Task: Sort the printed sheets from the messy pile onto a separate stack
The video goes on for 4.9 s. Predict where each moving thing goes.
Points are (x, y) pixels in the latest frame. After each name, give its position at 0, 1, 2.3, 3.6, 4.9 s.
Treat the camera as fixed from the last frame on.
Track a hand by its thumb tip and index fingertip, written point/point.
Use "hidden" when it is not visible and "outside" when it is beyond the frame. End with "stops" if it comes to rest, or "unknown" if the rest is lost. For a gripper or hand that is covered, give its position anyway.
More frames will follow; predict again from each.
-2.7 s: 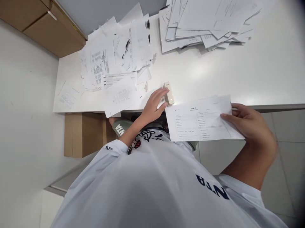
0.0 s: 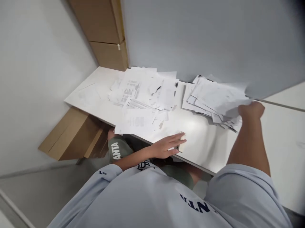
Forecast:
white sheets with a small text block: (137, 121) (141, 138) (145, 128) (148, 132) (192, 181)
left hand: (179, 155)/(187, 145) (122, 141)/(129, 139) (130, 123)/(127, 113) (128, 127)/(130, 126) (179, 151)/(191, 142)
right hand: (231, 99)/(236, 97) (154, 139)/(149, 137) (154, 133)/(157, 129) unknown

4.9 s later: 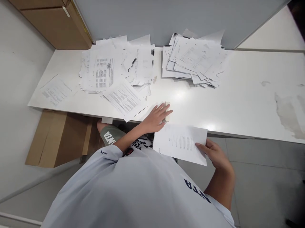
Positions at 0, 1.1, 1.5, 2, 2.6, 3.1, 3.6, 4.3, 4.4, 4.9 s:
white sheets with a small text block: (181, 143) (184, 138) (183, 135) (184, 135) (189, 92) (194, 58) stops
sheets with dense printed text: (124, 99) (124, 99) (124, 99) (124, 99) (124, 99) (124, 99) (125, 104) (133, 115) (129, 112) (128, 111)
left hand: (165, 122)/(174, 110) (160, 117)/(165, 109) (165, 121)/(173, 115) (164, 123)/(171, 118) (166, 124)/(171, 113) (162, 125)/(167, 116) (126, 125)/(130, 117) (119, 121)/(115, 109) (114, 113)/(107, 102) (108, 107)/(109, 105)
right hand: (195, 142)/(193, 139) (197, 137)/(196, 134) (197, 135)/(195, 132) (198, 134)/(197, 132) unknown

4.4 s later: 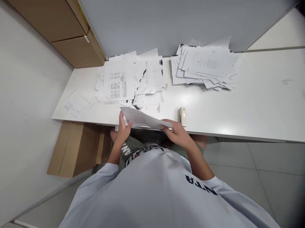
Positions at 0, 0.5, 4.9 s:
sheets with dense printed text: (145, 119) (144, 118) (202, 68)
sheets with table and oval stamp: (117, 85) (117, 85) (129, 86)
left hand: (131, 121)/(124, 110) (125, 115)/(125, 113) (135, 104)/(132, 97)
right hand: (162, 127)/(156, 128) (158, 119)/(156, 117) unknown

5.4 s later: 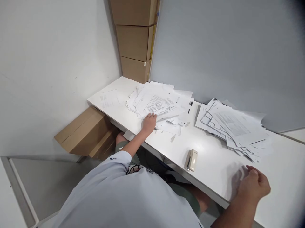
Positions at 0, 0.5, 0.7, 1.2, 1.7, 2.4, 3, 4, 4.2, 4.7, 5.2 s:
sheets with table and oval stamp: (160, 107) (157, 106) (160, 107) (158, 104) (163, 109) (162, 138) (150, 135) (159, 122) (159, 123) (157, 122) (194, 162)
left hand: (153, 121)/(155, 115) (154, 123)/(151, 111) (151, 122)/(154, 114) (151, 119)/(152, 109) (163, 127)/(155, 113) (140, 145)/(135, 136) (145, 141)/(145, 138) (147, 119)/(146, 115) (146, 120)/(145, 114) (142, 111)/(141, 112) (161, 118)/(162, 119)
right hand: (249, 173)/(245, 168) (249, 173)/(245, 168) (248, 173)/(246, 169) (248, 173)/(245, 169) (247, 173)/(245, 169) (178, 158)/(175, 153) (154, 150)/(152, 142) (171, 133)/(178, 124) (170, 134)/(175, 128) (172, 134)/(171, 129) (219, 183)/(217, 176)

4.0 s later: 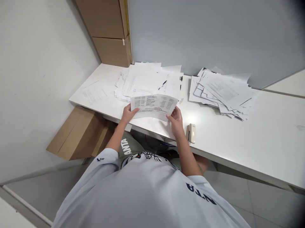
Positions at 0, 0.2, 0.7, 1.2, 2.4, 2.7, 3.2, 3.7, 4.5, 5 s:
sheets with table and oval stamp: (153, 106) (154, 108) (151, 108) (195, 136) (218, 162) (217, 158) (216, 157) (279, 157) (224, 87) (224, 87)
faintly printed sheets with small stamp: (144, 84) (144, 84) (144, 84) (144, 84) (144, 84) (144, 84) (144, 84) (144, 84) (144, 84) (150, 101)
beige stapler: (192, 134) (192, 134) (192, 134) hidden (197, 131) (197, 131) (196, 128) (187, 130) (187, 134) (190, 134)
left hand: (140, 107)/(138, 103) (139, 108)/(136, 102) (132, 100)/(132, 100) (154, 102)/(155, 103) (203, 140)/(207, 132) (203, 141)/(208, 133) (198, 137)/(206, 133) (197, 140)/(202, 131) (194, 142)/(196, 127) (156, 118)/(149, 106)
right hand: (167, 115)/(172, 104) (166, 116)/(169, 109) (168, 115)/(166, 111) (218, 149)/(215, 143) (242, 178)/(237, 172) (239, 175)/(234, 168) (239, 174)/(234, 167) (303, 184)/outside (254, 126)/(268, 122) (242, 146)/(249, 140)

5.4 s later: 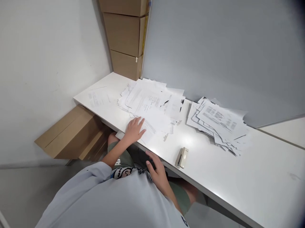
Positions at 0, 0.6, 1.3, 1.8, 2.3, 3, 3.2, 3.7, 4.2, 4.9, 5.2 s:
faintly printed sheets with small stamp: (149, 124) (147, 136) (147, 143) (144, 138) (144, 138) (158, 153) (164, 153) (150, 138) (155, 143) (192, 193) (199, 199)
beige stapler: (182, 158) (182, 158) (182, 158) (182, 158) (182, 158) (182, 158) (182, 158) (182, 158) (182, 158) (188, 155) (188, 157)
left hand: (145, 130)/(144, 119) (136, 146)/(138, 140) (135, 144)/(133, 147) (133, 144)/(131, 149) (136, 144)/(136, 144) (149, 156)/(152, 156) (148, 157)/(150, 152) (137, 134)/(136, 123) (142, 134)/(141, 134) (183, 158)/(190, 154) (192, 169)/(200, 161)
right hand: (150, 161)/(147, 152) (146, 154)/(151, 142) (154, 152)/(151, 144) (153, 145)/(149, 136) (151, 140)/(153, 133) (165, 169)/(160, 162) (167, 162)/(165, 157) (163, 146)/(161, 144) (171, 154)/(170, 155) (208, 203)/(206, 202) (217, 208)/(212, 204)

